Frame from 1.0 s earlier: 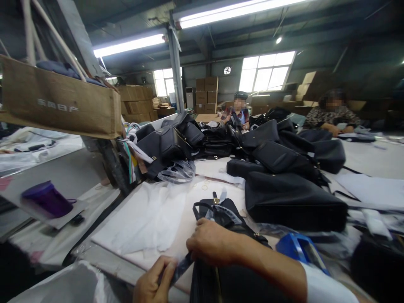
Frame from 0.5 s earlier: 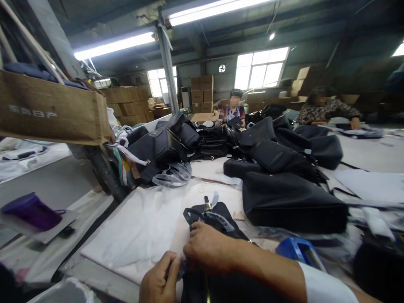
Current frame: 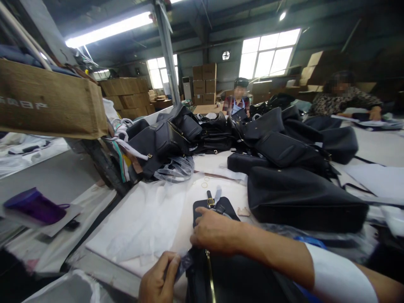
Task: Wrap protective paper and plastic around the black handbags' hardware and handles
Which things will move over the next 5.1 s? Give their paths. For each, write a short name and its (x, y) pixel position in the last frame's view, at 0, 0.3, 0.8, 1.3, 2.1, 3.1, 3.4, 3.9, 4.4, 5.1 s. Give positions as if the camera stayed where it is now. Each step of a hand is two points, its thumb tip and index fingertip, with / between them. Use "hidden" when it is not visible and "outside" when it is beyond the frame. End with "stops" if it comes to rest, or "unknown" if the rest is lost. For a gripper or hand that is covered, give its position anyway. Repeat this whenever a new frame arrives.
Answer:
black handbag with gold zipper and buckles: (227, 271) (227, 266) (227, 263) (228, 262) (227, 259) (229, 255) (228, 251) (228, 248) (226, 249) (225, 253)
clear plastic handle sleeve: (184, 263) (185, 254) (189, 247) (191, 243) (196, 232) (200, 228) (201, 227) (206, 225) stops
left hand: (179, 259)/(181, 271) (179, 253)/(180, 264) (183, 242)/(184, 254) (188, 238)/(188, 251) (188, 232)/(186, 245) (196, 226)/(191, 241) (197, 225)/(192, 240) (204, 222)/(201, 235) (209, 226)/(206, 236) (203, 226)/(202, 236)
right hand: (201, 241)/(203, 243) (202, 231)/(203, 225) (199, 237)/(196, 230) (198, 236)/(195, 236) (214, 225)/(210, 223) (208, 228)/(211, 226) (212, 228)/(211, 227) (215, 228)/(213, 226) (217, 229)/(215, 228) (213, 223)/(208, 223)

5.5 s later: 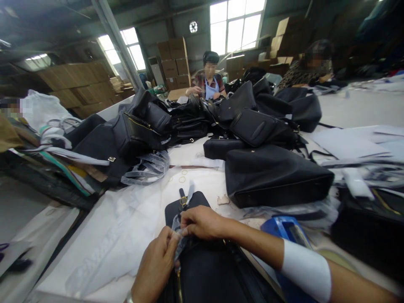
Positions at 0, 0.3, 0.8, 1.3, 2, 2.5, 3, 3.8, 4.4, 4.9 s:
black handbag with gold zipper and buckles: (202, 264) (204, 267) (200, 265) (198, 263) (203, 265) (204, 265) (204, 256) (204, 261) (205, 263) (202, 266)
clear plastic handle sleeve: (179, 236) (179, 246) (177, 245) (176, 253) (180, 246) (181, 250) (181, 240) (170, 253) (170, 257) (166, 263)
left hand: (178, 235)/(177, 247) (176, 262)/(176, 254) (175, 259)/(174, 253) (165, 244)/(163, 257) (174, 268)/(168, 251) (174, 252)/(172, 252) (169, 243)/(169, 246) (160, 235)/(163, 248) (167, 231)/(175, 230) (168, 241)/(164, 245)
right hand: (184, 236)/(184, 231) (196, 240)/(195, 237) (194, 237)/(193, 237) (198, 238)/(196, 239) (200, 225)/(197, 227) (207, 227)/(204, 228) (206, 227)/(204, 228) (181, 230)/(178, 232) (177, 235)/(174, 227) (171, 239)/(171, 238)

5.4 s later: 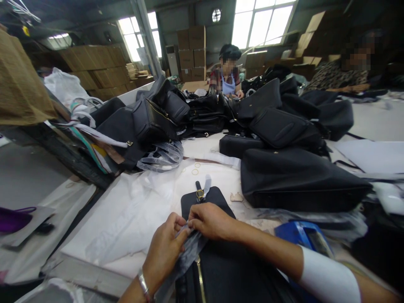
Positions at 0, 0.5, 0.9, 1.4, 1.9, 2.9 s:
black handbag with gold zipper and buckles: (223, 261) (222, 264) (224, 265) (223, 263) (223, 262) (227, 273)
left hand: (190, 226)/(187, 227) (177, 251)/(169, 256) (166, 257)/(162, 246) (172, 248)/(172, 238) (181, 242)/(181, 231) (190, 248)/(193, 240)
right hand: (193, 223)/(192, 225) (196, 222)/(196, 227) (199, 225)/(199, 231) (203, 230)/(204, 233) (202, 231)/(202, 229) (217, 233)/(211, 232)

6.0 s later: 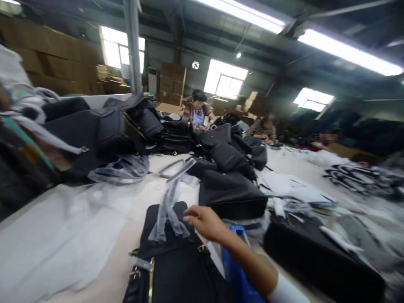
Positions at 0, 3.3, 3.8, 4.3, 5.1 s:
black handbag with gold zipper and buckles: (173, 269) hidden (181, 302) outside outside
small white protective paper sheet: hidden (268, 191) (189, 251) (163, 264) (135, 291)
right hand: (189, 219)/(187, 214) (279, 188)/(276, 184) (197, 223)/(192, 208) (176, 253)/(167, 241) (143, 284)/(131, 260)

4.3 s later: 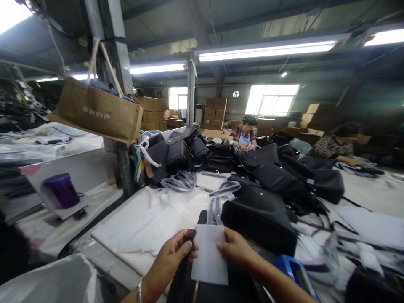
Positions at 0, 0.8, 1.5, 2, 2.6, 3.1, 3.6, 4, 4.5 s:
black handbag with gold zipper and buckles: (211, 284) (210, 275) (212, 277) (225, 271) (228, 290) (231, 295) (230, 302) stops
small white protective paper sheet: (210, 254) (194, 258) (183, 257) (188, 248) (194, 258) (194, 262) (191, 264) (190, 266) (190, 268)
left hand: (193, 242)/(197, 238) (188, 240)/(195, 235) (186, 231)/(194, 232) (192, 232)/(190, 234) (197, 234)/(196, 234) (200, 240)/(199, 240) (199, 242)/(195, 239) (200, 243)/(192, 240) (199, 254)/(193, 242)
right hand: (220, 248)/(213, 238) (198, 255)/(190, 239) (192, 254)/(183, 241) (191, 250)/(183, 242) (200, 245)/(204, 237) (204, 239)/(200, 238) (204, 241)/(202, 238) (205, 240)/(202, 239) (206, 241)/(204, 241)

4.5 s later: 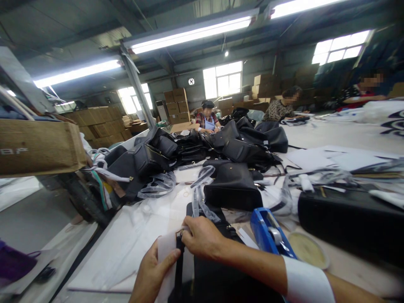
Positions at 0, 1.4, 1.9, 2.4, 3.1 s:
black handbag with gold zipper and buckles: (216, 273) (207, 266) (206, 264) hidden hidden
small white protective paper sheet: (175, 263) (176, 255) (172, 256) (167, 252) (174, 249)
left hand: (179, 247)/(176, 238) (174, 241)/(180, 236) (173, 244)/(185, 244) unknown
right hand: (185, 232)/(185, 232) (179, 240)/(186, 243) (175, 252)/(178, 247) (175, 252)/(176, 238) (175, 248)/(181, 236)

